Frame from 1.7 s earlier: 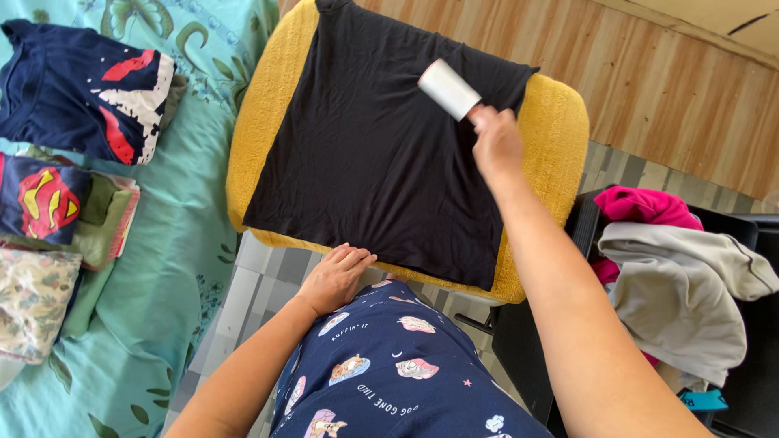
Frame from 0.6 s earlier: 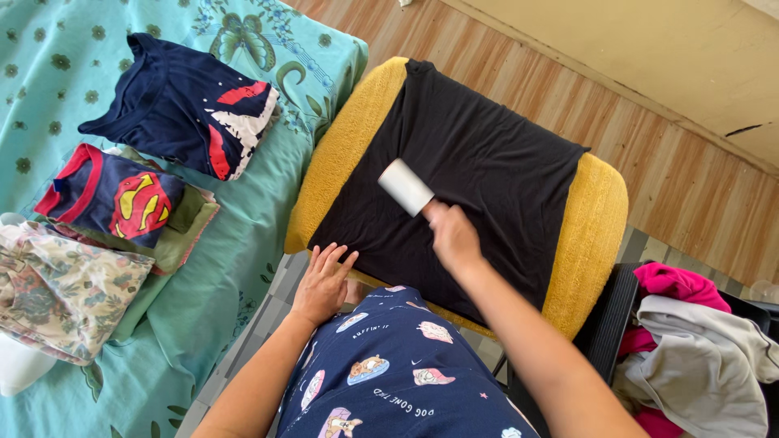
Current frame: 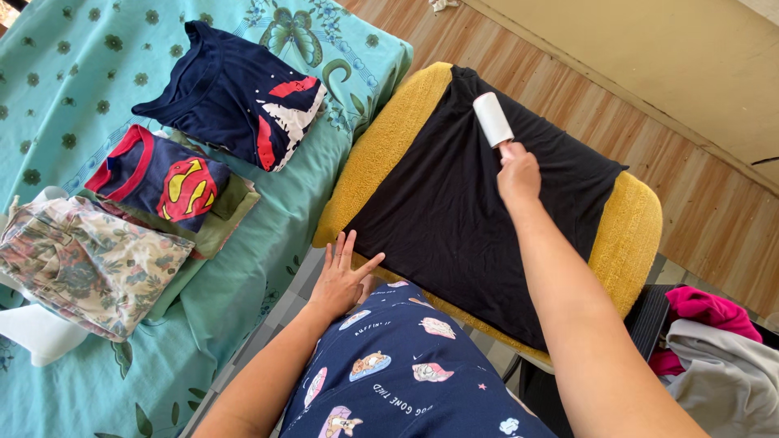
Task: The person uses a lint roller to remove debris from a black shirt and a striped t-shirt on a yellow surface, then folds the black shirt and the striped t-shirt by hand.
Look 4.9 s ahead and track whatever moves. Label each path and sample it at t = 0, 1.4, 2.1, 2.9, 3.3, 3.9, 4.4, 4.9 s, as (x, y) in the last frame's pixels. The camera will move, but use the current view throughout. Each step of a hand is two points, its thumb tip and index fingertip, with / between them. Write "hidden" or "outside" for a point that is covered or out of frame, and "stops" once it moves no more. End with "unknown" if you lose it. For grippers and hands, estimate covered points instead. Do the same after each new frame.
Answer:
black t-shirt: (481, 204) (476, 195) (469, 214) (470, 215) (470, 215) (470, 215) (454, 228) (477, 217)
white lint roller with pink handle: (494, 124) (564, 234) (582, 326) (498, 287) (621, 238) (585, 229) (581, 215) (474, 275)
left hand: (370, 277)/(383, 255) (399, 176)/(390, 169) (338, 190)/(339, 190) (455, 330)/(487, 327) (467, 346)/(497, 324) (467, 348)/(487, 317) (461, 340)/(485, 314) (447, 320)/(466, 296)
right hand: (507, 157)/(507, 148) (555, 266)/(569, 256) (536, 351)/(548, 336) (521, 327)/(522, 308) (608, 276)/(602, 290) (591, 257)/(591, 276) (593, 247)/(588, 261) (499, 294)/(512, 300)

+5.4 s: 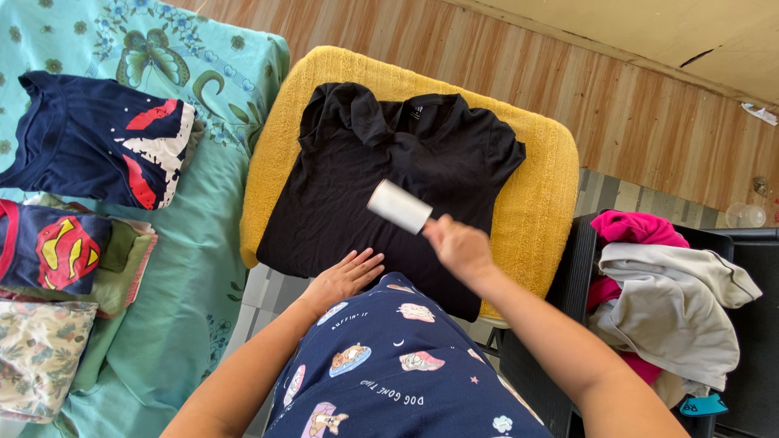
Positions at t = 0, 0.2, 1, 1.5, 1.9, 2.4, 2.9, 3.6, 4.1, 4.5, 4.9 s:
black t-shirt: (389, 195) (389, 195) (389, 195) (389, 201) (388, 195) (386, 199) (379, 187) (378, 191) (382, 193) (374, 191) (379, 187)
white lint roller with pink handle: (403, 209) (387, 215) (345, 168) (333, 206) (355, 166) (385, 109) (449, 164) (394, 140) (376, 137) (380, 108) (342, 178)
left hand: (372, 297)/(383, 265) (368, 294)/(379, 265) (316, 257)/(280, 222) (290, 222)/(278, 216) (330, 121)/(310, 104) (331, 91)/(328, 80) (275, 76)/(270, 88) (274, 156)/(270, 122) (291, 176)/(265, 129) (287, 180)/(260, 131) (284, 183)/(256, 135)
right hand: (426, 231)/(443, 234) (409, 229)/(428, 231) (371, 182)/(386, 180) (361, 215)/(375, 214) (408, 132)/(417, 132) (404, 139)/(412, 147) (457, 194)/(462, 199) (415, 172)/(418, 174) (403, 168)/(402, 172) (405, 138)/(409, 139) (374, 201)/(380, 199)

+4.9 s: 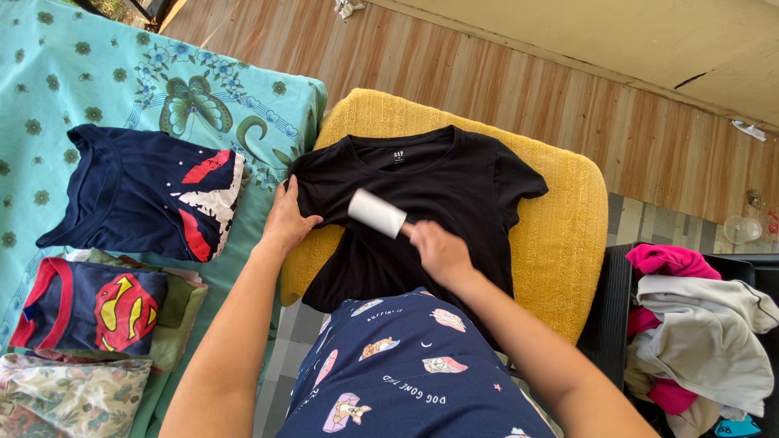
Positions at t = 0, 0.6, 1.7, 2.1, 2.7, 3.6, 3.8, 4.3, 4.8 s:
black t-shirt: (416, 221) (420, 231) (409, 250) (411, 201) (446, 74) (441, 181) (448, 128) (447, 224) (442, 218)
white lint roller with pink handle: (381, 215) (567, 150) (502, 314) (518, 179) (706, 179) (602, 215) outside (640, 328) (569, 306)
left hand: (320, 221)/(290, 174) (323, 201)/(286, 157) (465, 143)/(462, 135) outside (257, 1)/outside (308, 205)/(302, 194) (286, 99)/(271, 88) (296, 280)/(295, 274) (294, 309)/(300, 309)
right hand: (415, 237)/(419, 234) (540, 194)/(547, 193) (494, 366)/(513, 340) (514, 220)/(526, 225) (709, 233)/(717, 222) (560, 246)/(562, 235) (666, 192)/(683, 175) (584, 333)/(586, 325) (557, 337)/(564, 336)

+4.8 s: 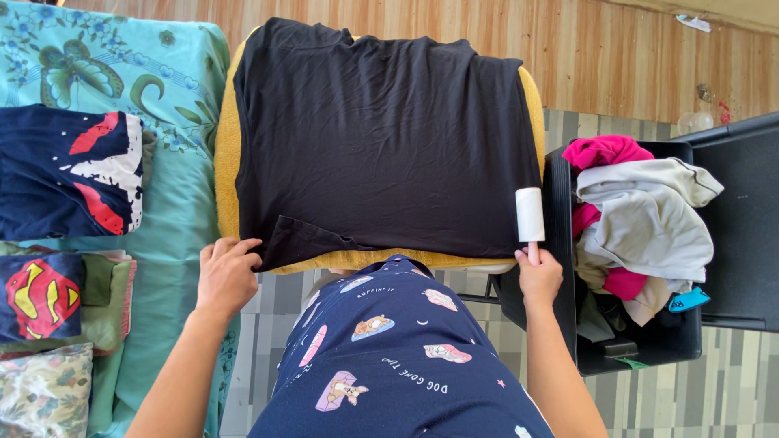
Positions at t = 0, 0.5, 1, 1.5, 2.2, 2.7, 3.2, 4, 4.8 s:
white lint roller with pink handle: (529, 220) (341, 210) (343, 171) (388, 66) (338, 86) (394, 87) (462, 99) (532, 130) (450, 116)
left hand: (250, 269)/(256, 268) (342, 236)/(282, 176) (341, 248)/(273, 191) (339, 254)/(267, 203) (326, 188)/(302, 163) (385, 140)/(380, 132) (448, 149)/(440, 141) (508, 174)/(512, 170) (436, 169)/(434, 158)
right hand: (522, 252)/(530, 250) (387, 224)/(371, 213) (379, 195)/(379, 200) (412, 105)/(406, 86) (370, 128)/(372, 100) (405, 155)/(417, 112) (464, 169)/(484, 123) (536, 199)/(546, 152) (467, 180)/(479, 132)

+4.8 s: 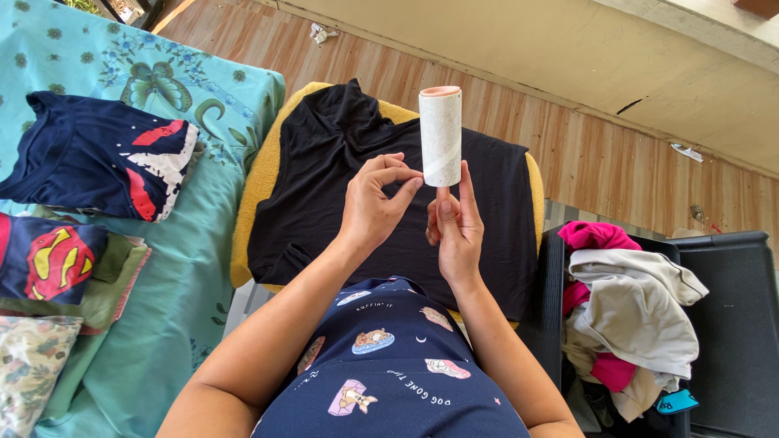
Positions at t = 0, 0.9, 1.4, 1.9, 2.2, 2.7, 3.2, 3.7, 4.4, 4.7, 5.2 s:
white lint roller with pink handle: (441, 142) (359, 127) (389, 140) (408, 153) (354, 193) (357, 190) (359, 190) (332, 219) (544, 85) (330, 209) (452, 30)
white adhesive lint sheet: hidden hidden (333, 150) (184, 63) (177, 65) (199, 69) (151, 88) (172, 78) stops
left hand: (419, 184)/(419, 175) (352, 153)/(350, 147) (285, 171)/(286, 171) (191, 66)/(155, 50) (177, 57)/(162, 64) (188, 79)/(194, 73) (156, 41)/(177, 67) (319, 248)/(278, 181) (324, 268)/(282, 197) stops
right hand: (445, 201)/(465, 164) (375, 185)/(382, 147) (398, 181)/(418, 154) (404, 198)/(421, 175) (366, 227)/(376, 207) (368, 226)/(378, 204) (371, 227)/(381, 206) (361, 242)/(360, 230) (534, 124)/(537, 111) (369, 219)/(362, 214) (457, 69)/(456, 58)

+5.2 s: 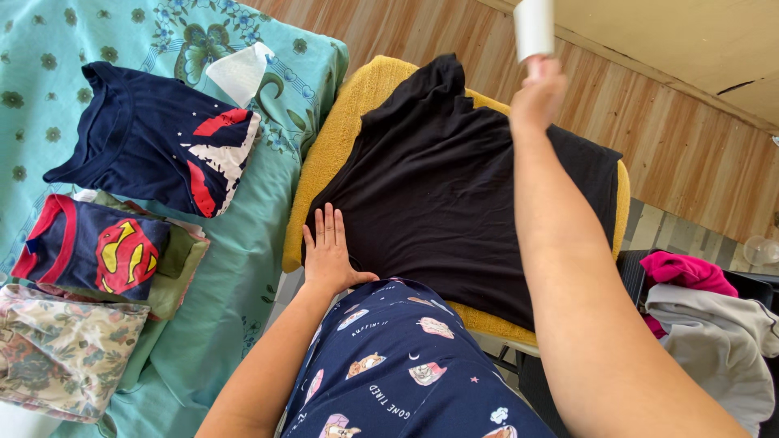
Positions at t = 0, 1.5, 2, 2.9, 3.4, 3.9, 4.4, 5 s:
black t-shirt: (463, 204) (463, 204) (463, 204) (450, 201) (447, 208) (461, 191) (469, 108) (432, 223)
white lint roller with pink handle: (534, 33) (473, 251) (709, 151) (680, 183) (615, 285) (679, 244) outside (609, 315)
left hand: (375, 280)/(333, 210) (446, 286)/(402, 222) (449, 291)/(412, 228) (455, 305)/(430, 233) (329, 268)/(294, 237) (349, 182)/(358, 179) (276, 93)/(265, 76) (282, 290)/(269, 261)
right hand: (533, 78)/(534, 65) (505, 281)/(499, 278) (683, 196)/(697, 185) (660, 220)/(683, 207) (583, 311)/(588, 317) (655, 268)/(628, 274) (720, 272)/(744, 273) (579, 349)/(591, 350)

